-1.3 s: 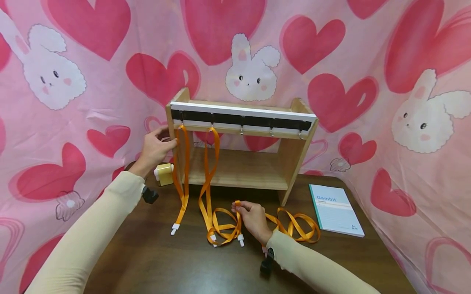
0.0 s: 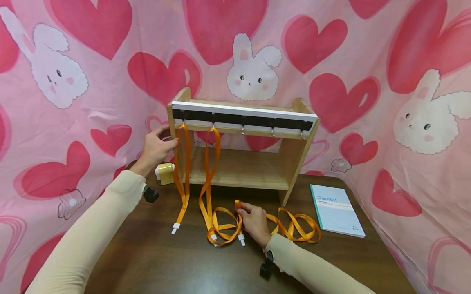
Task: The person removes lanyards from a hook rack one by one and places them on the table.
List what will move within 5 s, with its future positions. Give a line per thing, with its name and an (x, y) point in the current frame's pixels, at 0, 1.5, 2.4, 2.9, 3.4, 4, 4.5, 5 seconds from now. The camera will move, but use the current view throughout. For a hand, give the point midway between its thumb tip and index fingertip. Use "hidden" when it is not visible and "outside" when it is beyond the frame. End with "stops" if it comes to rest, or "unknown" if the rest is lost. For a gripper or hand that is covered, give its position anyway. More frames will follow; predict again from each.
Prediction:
right hand: (236, 208) (236, 200) (258, 158) (249, 140) (227, 134) (214, 133) (206, 131) (206, 131)

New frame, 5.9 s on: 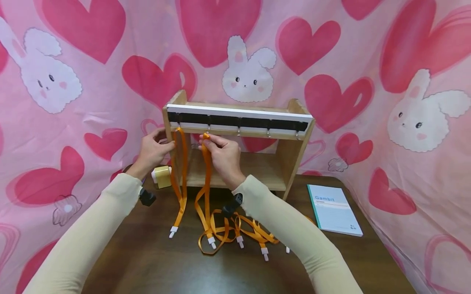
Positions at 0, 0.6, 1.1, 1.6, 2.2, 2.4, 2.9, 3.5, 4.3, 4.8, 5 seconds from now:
orange lanyard with white clip: (206, 189) (198, 196) (197, 205) (201, 212) (206, 220) (207, 220) (201, 220) (197, 221) stops
right hand: (201, 136) (192, 152) (190, 178) (197, 191) (205, 199) (208, 195) (198, 198) (192, 205) (193, 209) stops

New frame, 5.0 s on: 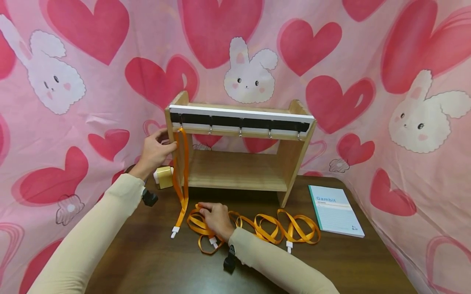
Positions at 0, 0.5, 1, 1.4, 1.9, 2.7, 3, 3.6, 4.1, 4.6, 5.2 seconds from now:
orange lanyard with white clip: (181, 180) (181, 180) (181, 180) (181, 180) (181, 180) (181, 180) (180, 181) (181, 182) (189, 183) (185, 188) (181, 197)
right hand: (197, 207) (201, 205) (200, 198) (198, 186) (193, 164) (180, 137) (174, 135) (175, 134) (176, 136) (166, 142) (169, 166)

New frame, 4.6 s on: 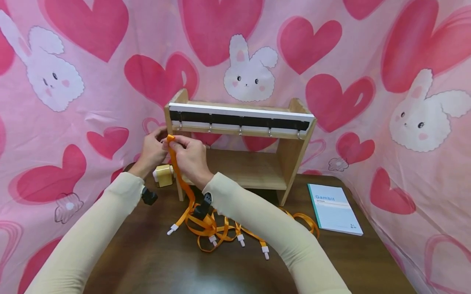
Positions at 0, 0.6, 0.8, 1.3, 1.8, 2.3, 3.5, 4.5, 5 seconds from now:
orange lanyard with white clip: (185, 186) (180, 195) (178, 202) (177, 223) (182, 222) (180, 220) (171, 226) stops
right hand: (166, 140) (168, 164) (169, 174) (168, 204) (179, 200) (179, 202) (181, 201) (181, 196) (189, 203)

